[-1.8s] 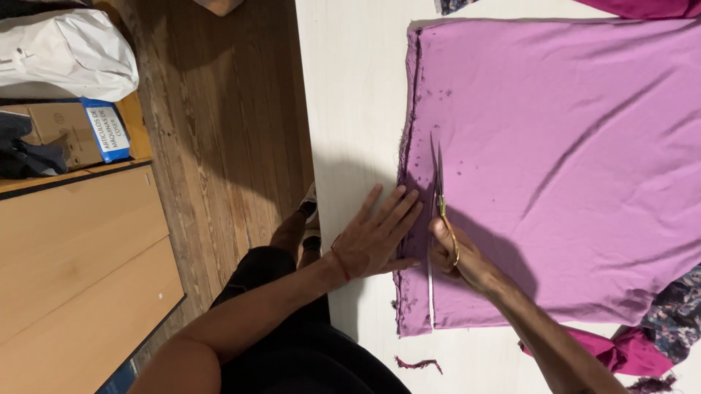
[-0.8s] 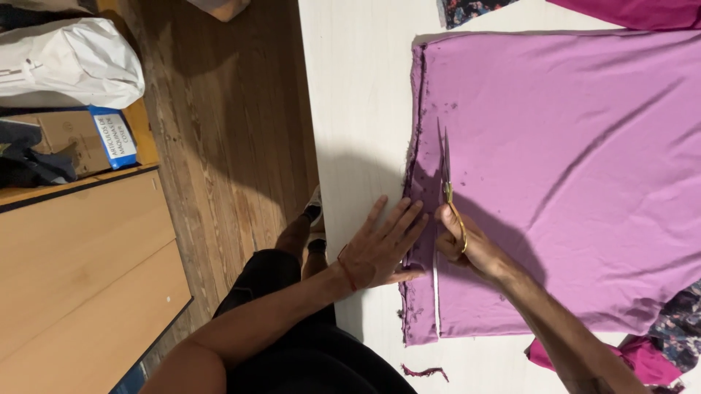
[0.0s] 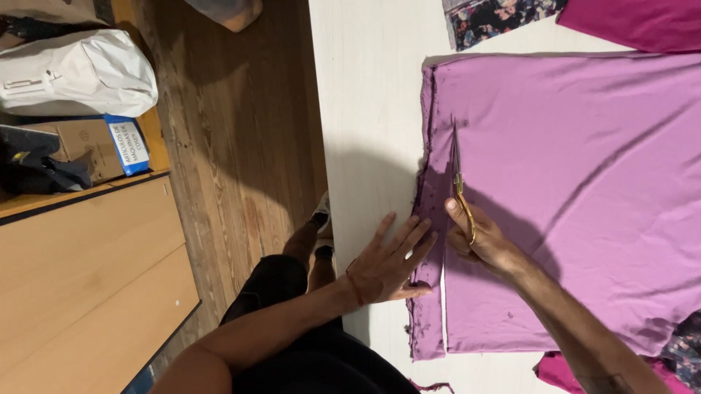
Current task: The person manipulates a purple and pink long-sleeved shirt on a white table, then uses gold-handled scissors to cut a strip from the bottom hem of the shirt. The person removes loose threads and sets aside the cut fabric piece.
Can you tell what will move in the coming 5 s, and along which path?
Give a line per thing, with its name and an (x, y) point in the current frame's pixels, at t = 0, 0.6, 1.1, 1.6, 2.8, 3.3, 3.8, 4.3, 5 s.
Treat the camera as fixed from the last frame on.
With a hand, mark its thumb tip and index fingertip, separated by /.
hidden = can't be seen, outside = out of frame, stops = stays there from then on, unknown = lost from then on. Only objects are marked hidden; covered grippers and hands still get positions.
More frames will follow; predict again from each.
gold-handled scissors: (458, 184) (460, 174) (462, 161) (461, 151) (462, 119) (460, 115) (457, 94) (532, 100) outside
purple hem strip: (433, 212) (433, 212) (433, 212) (433, 212) (433, 212) (433, 212) (433, 212) (426, 218) (420, 313)
left hand: (433, 288)/(437, 236) (450, 187)/(452, 138) (445, 172)/(445, 67) (442, 166)/(440, 64) (434, 174)/(430, 74) (427, 183)/(427, 82) (429, 182)/(424, 83) (416, 185)/(416, 100) (409, 344)/(412, 324)
right hand: (451, 203)/(444, 224) (453, 193)/(439, 213) (458, 193)/(454, 215) (459, 188)/(448, 210) (455, 153)/(436, 176) (456, 150)/(438, 174) (457, 125)/(437, 154) (533, 142)/(486, 158) outside

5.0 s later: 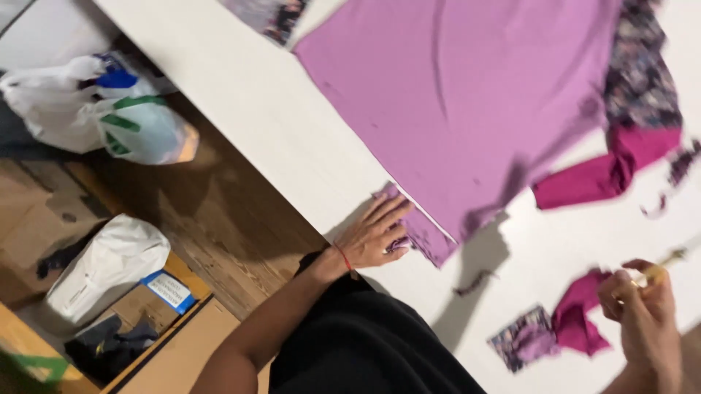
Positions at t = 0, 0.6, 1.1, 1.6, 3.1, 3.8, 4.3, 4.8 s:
gold-handled scissors: (655, 270) (681, 387) outside (636, 358) hidden (672, 271) stops
purple and pink long-sleeved shirt: (471, 93) (471, 93) (471, 93) (471, 93) (474, 79) (462, 80) (470, 95) (475, 83)
purple hem strip: (414, 228) (471, 263) (568, 219) hidden (681, 184) stops
thin dark magenta trimming: (474, 285) (529, 300) hidden hidden hidden hidden hidden hidden
left hand: (408, 247)/(402, 233) (483, 329)/(518, 303) (647, 258)/(634, 249) unknown
right hand: (615, 266)/(621, 311) outside outside (617, 374)/(623, 368) (475, 243)/(485, 253) (506, 243)/(518, 248) (571, 128)/(610, 116) (571, 155)/(587, 142)

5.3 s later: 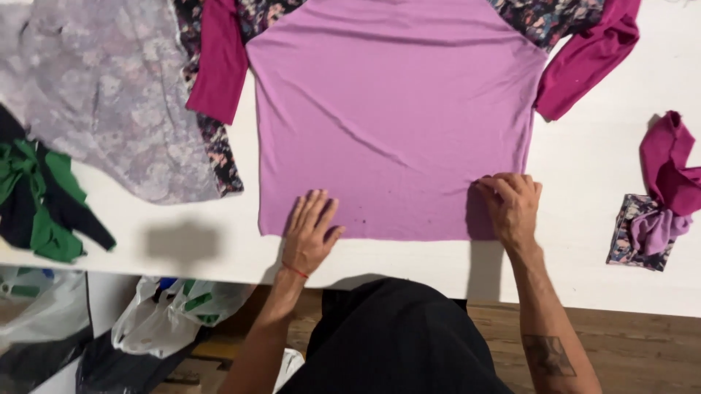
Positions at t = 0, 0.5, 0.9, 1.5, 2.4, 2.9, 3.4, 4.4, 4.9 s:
purple and pink long-sleeved shirt: (394, 98) (394, 98) (394, 98) (394, 98) (394, 98) (394, 98) (394, 98) (395, 110) (395, 137)
magenta fabric piece: (670, 166) (670, 166) (670, 166) (670, 166) (667, 167) (696, 220) (530, 226) outside (438, 119)
floral and lilac fabric piece: (646, 232) (646, 232) (646, 232) (646, 232) (583, 238) (565, 213) (488, 205) outside (463, 137)
left hand: (343, 226)/(335, 201) (298, 242)/(291, 229) (299, 243)/(299, 243) (360, 240)/(357, 239) (625, 266)/(602, 226) (606, 234)/(595, 215) (568, 229)/(523, 197) outside (446, 113)/(438, 99)
right hand: (478, 190)/(482, 186) (536, 304)/(530, 305) (529, 298)/(536, 288) (643, 260)/(652, 268) (661, 197)/outside (695, 230)/outside (605, 241)/(613, 192) outside (690, 201)/(693, 207)

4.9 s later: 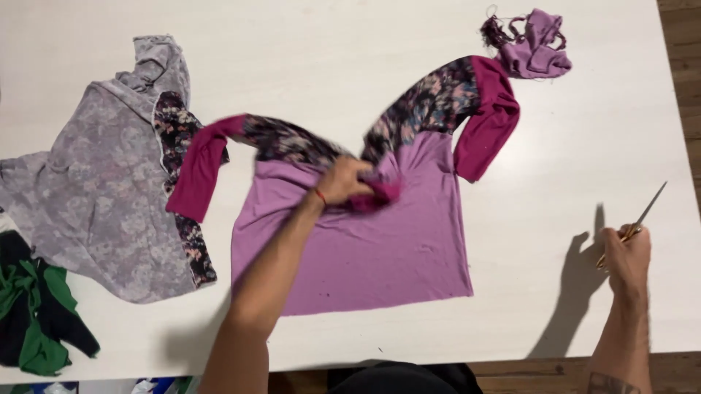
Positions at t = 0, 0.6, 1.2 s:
gold-handled scissors: (635, 227) outside outside
purple and pink long-sleeved shirt: (350, 213) outside outside
magenta fabric piece: (378, 195) outside outside
floral and lilac fabric piece: (391, 209) outside outside
left hand: (378, 191)/(370, 181) outside outside
right hand: (609, 235)/(612, 241) outside (643, 392)/(644, 375)

